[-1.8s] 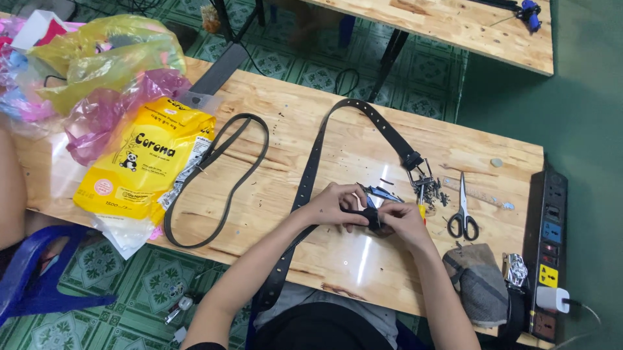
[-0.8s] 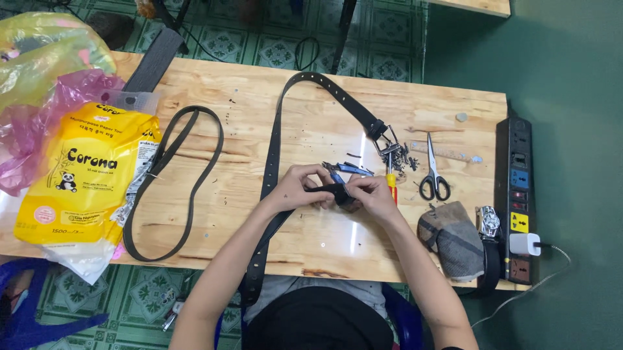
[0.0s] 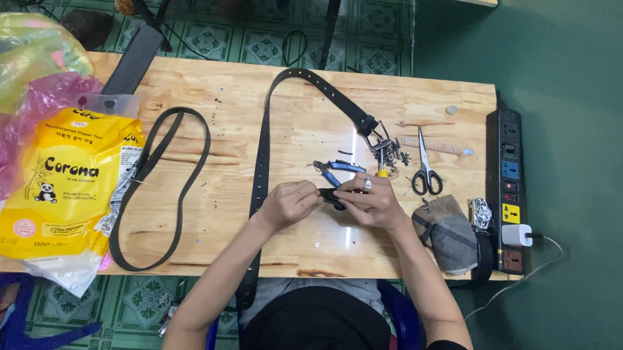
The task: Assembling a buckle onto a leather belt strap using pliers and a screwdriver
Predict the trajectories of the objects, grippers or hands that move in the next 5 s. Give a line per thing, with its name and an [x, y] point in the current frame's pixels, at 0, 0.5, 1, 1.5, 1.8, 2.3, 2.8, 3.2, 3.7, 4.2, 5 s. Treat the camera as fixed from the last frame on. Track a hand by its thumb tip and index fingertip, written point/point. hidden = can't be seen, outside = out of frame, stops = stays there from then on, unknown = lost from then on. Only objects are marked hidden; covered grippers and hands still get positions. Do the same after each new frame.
black leather belt with dark buckle: [327, 194] [331, 192] [329, 189] [332, 191] [335, 192] [331, 189] [326, 185] [323, 178] [314, 177] [318, 179] [319, 183]
left hand: [322, 196]/[313, 203] [328, 203]/[322, 204] [326, 191]/[317, 197] [322, 187]/[324, 186] [324, 191]/[325, 189] [323, 192]/[323, 189] [322, 187]/[326, 179] [325, 183]/[330, 178] [317, 169]/[321, 169] [320, 172]/[323, 173] [326, 181]/[325, 179]
right hand: [336, 196]/[334, 199] [342, 186]/[339, 186] [338, 190]/[334, 191] [331, 202]/[335, 193] [330, 194]/[336, 189] [330, 189]/[333, 187] [326, 191]/[328, 182] [347, 185]/[342, 167] [338, 182]/[354, 145] [330, 189]/[340, 161] [336, 179]/[331, 167]

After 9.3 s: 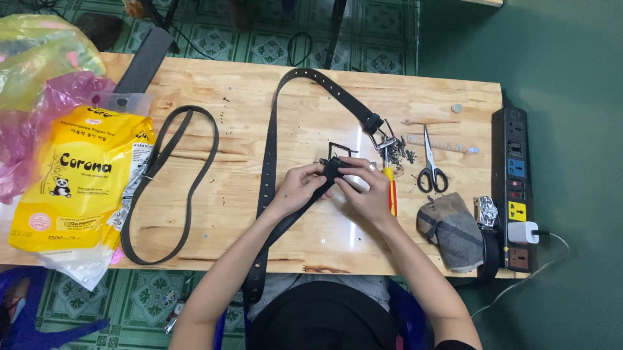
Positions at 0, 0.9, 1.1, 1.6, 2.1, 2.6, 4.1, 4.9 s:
black leather belt with dark buckle: [325, 184] [330, 178] [328, 184] [335, 191] [336, 194] [334, 191] [339, 190] [334, 188]
left hand: [328, 178]/[334, 175] [334, 181]/[334, 181] [338, 184]/[340, 181] [337, 194]/[342, 191] [331, 195]/[342, 190] [334, 194]/[341, 187] [338, 190]/[341, 189] [340, 191]/[340, 186]
right hand: [335, 178]/[338, 170] [337, 177]/[344, 163] [338, 176]/[338, 160] [339, 196]/[339, 177] [342, 199]/[342, 186] [343, 197]/[338, 184] stops

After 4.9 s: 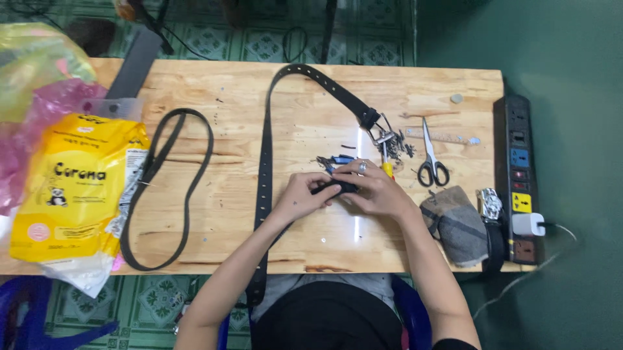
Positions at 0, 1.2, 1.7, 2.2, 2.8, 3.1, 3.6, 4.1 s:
black leather belt with dark buckle: [332, 186] [324, 182] [324, 182] [308, 188] [293, 182] [292, 182] [294, 180] [297, 181]
red and yellow screwdriver: [387, 167] [387, 167] [387, 167] [387, 167] [387, 167] [399, 175] [419, 191] [487, 226]
left hand: [339, 189]/[339, 184] [329, 176]/[330, 176] [326, 177]/[329, 175] [318, 167]/[321, 168] [302, 156]/[304, 156] [301, 156]/[304, 154] [305, 156]/[307, 155] [306, 156]/[308, 156]
right hand: [339, 195]/[333, 179] [340, 173]/[337, 165] [342, 175]/[338, 164] unknown

